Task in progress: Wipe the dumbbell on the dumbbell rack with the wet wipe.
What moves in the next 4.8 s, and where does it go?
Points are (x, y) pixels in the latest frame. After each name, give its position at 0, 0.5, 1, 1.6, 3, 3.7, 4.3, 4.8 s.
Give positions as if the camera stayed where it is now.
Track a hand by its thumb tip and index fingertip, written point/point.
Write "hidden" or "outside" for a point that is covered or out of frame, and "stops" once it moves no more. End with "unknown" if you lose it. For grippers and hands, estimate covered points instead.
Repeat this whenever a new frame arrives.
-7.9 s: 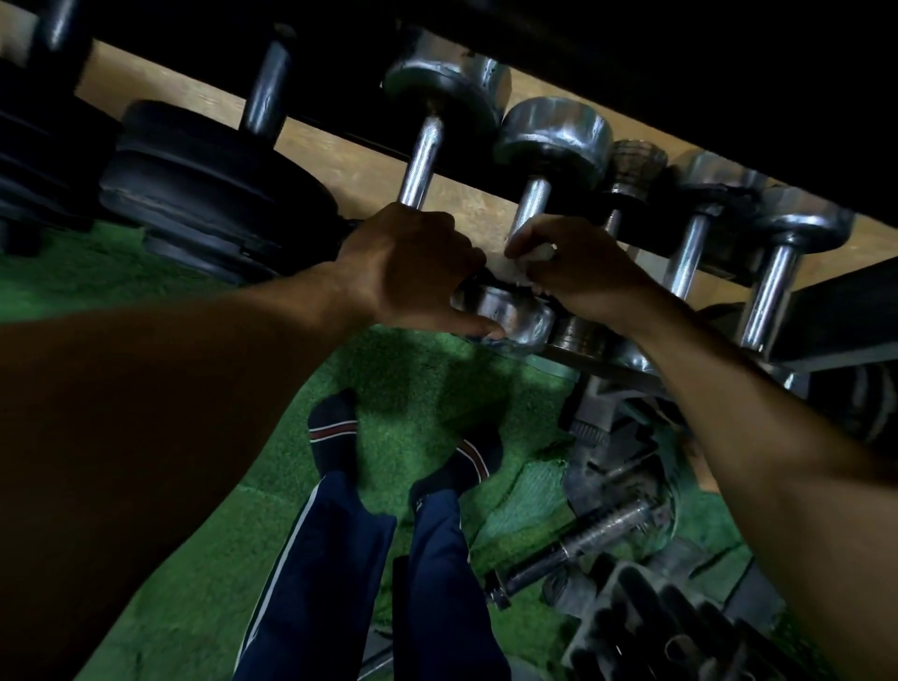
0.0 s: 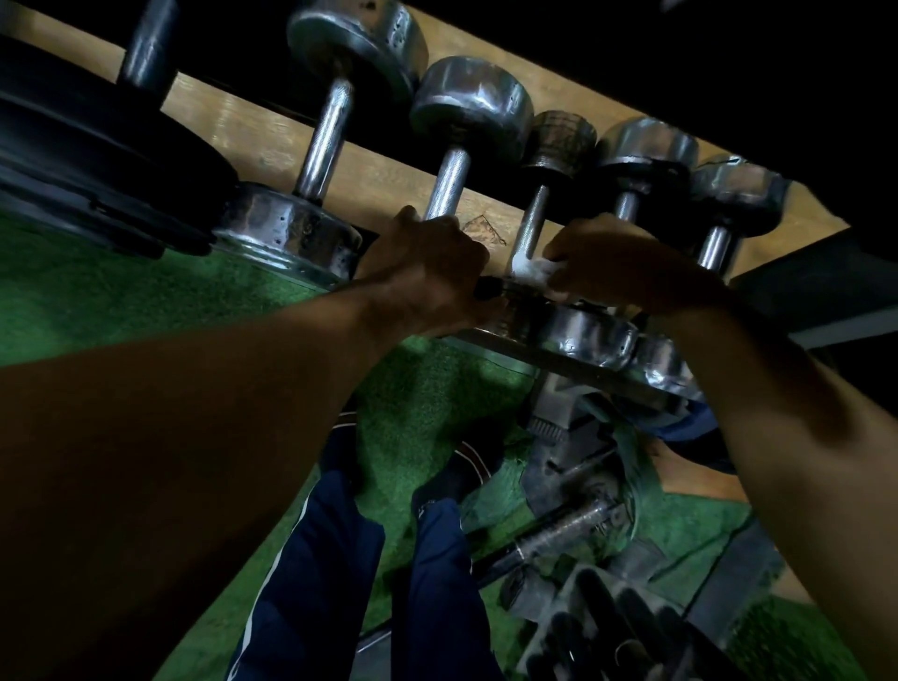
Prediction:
white wet wipe: (533, 270) (565, 280) (652, 264) (601, 286) hidden (637, 203) (609, 288) (639, 225)
right hand: (542, 272)/(558, 274) (589, 290)/(591, 273) (662, 278)/(669, 275) (594, 290)/(606, 284) (585, 276)/(601, 264) (653, 225)/(662, 212) (610, 289)/(627, 294) (642, 237)/(637, 233)

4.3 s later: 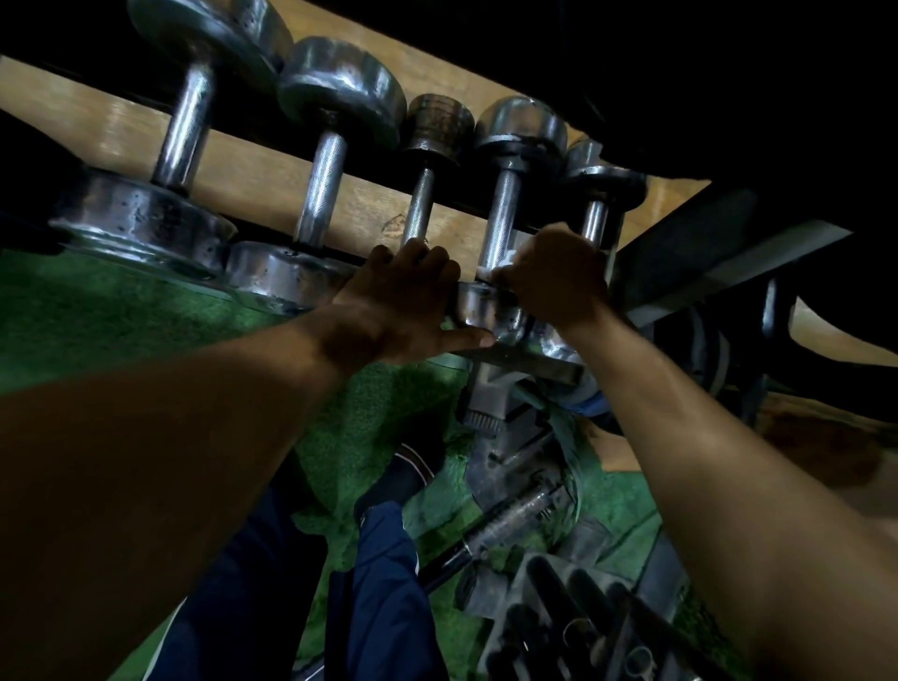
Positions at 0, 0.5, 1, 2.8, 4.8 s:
white wet wipe: (502, 265) (523, 201) (466, 267) hidden (600, 200)
left hand: (489, 338)/(441, 281) (488, 339)/(441, 279) (488, 339)/(442, 277) (492, 338)/(443, 274) (566, 358)/(496, 307)
right hand: (502, 266)/(521, 270) (530, 215)/(521, 209) (508, 279)/(497, 280) (485, 266)/(488, 274) (624, 241)/(603, 227)

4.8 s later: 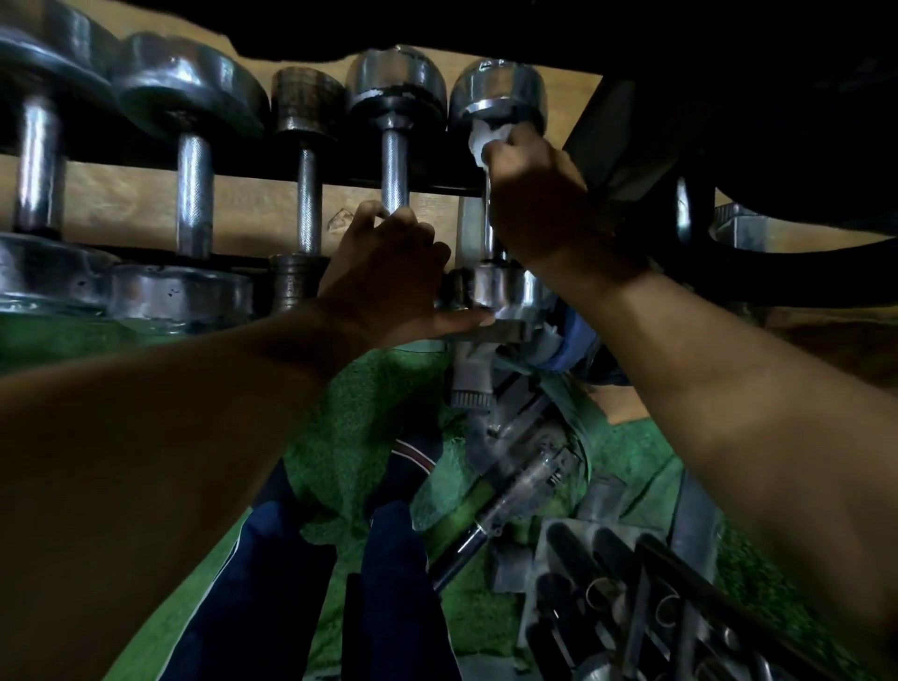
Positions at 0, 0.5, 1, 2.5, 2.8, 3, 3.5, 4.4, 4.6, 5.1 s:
white wet wipe: (485, 139) hidden hidden (460, 206) hidden hidden hidden (507, 244) (463, 278) hidden
left hand: (485, 316)/(407, 280) (487, 315)/(413, 282) (485, 317)/(408, 279) (488, 316)/(414, 284) (486, 315)/(412, 284) (480, 308)/(421, 273) (486, 313)/(409, 278) (436, 331)/(416, 267) (345, 390)/(302, 295) unknown
right hand: (519, 178)/(502, 168) (530, 165)/(526, 150) (525, 206)/(528, 197) (485, 191)/(471, 189) unknown

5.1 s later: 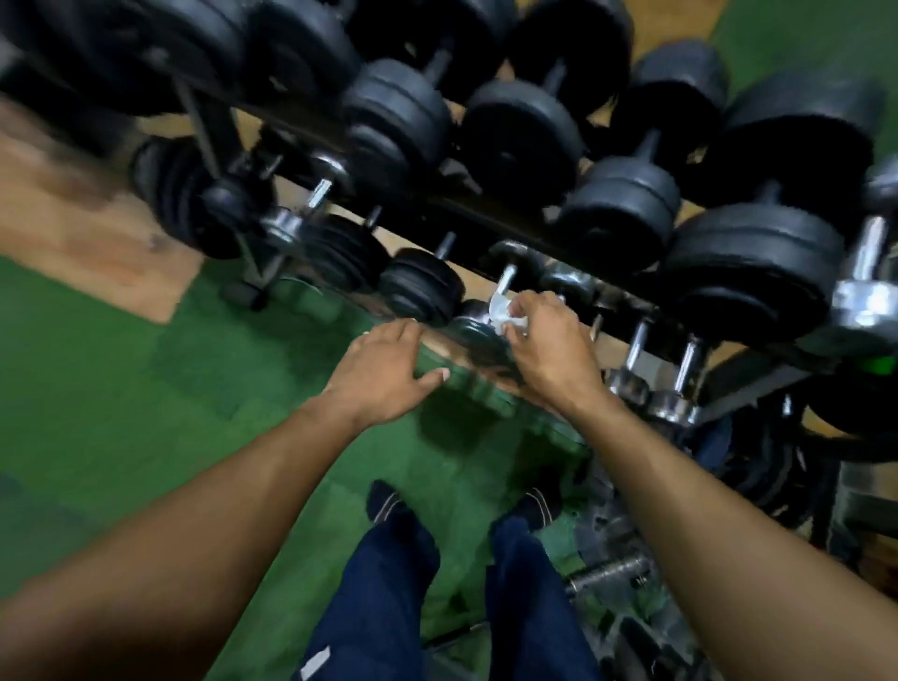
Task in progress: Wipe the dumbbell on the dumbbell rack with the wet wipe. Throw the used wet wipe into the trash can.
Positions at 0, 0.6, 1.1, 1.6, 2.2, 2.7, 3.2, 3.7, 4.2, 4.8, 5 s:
white wet wipe: (504, 312) outside outside outside outside outside outside outside outside outside outside
left hand: (449, 368)/(422, 321) outside outside outside outside outside outside outside outside outside outside
right hand: (511, 322)/(511, 312) outside/(12, 115) outside outside outside outside outside outside outside outside outside

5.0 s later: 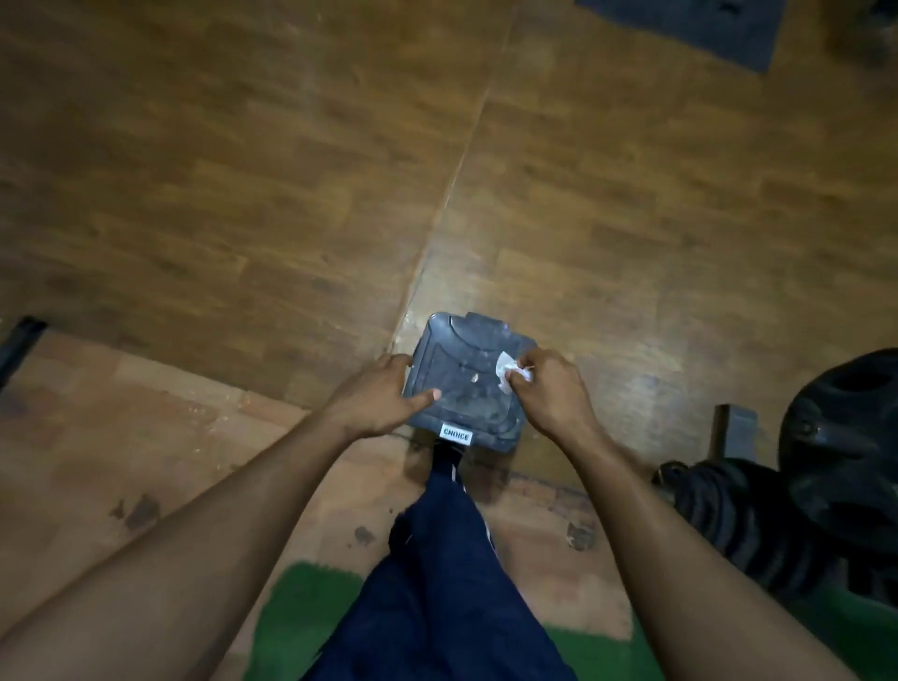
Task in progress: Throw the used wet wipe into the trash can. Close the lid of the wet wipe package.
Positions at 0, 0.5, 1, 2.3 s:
white wet wipe: (509, 369) (489, 410) (485, 419) hidden
black trash can lid: (470, 379) (471, 374) (484, 341) (493, 452)
left hand: (438, 391)/(412, 363) (429, 408)/(406, 409) (434, 337)/(418, 347) (534, 328)/(495, 259)
right hand: (513, 373)/(519, 373) (490, 412)/(495, 412) (486, 419)/(491, 420) (642, 323)/(670, 292)

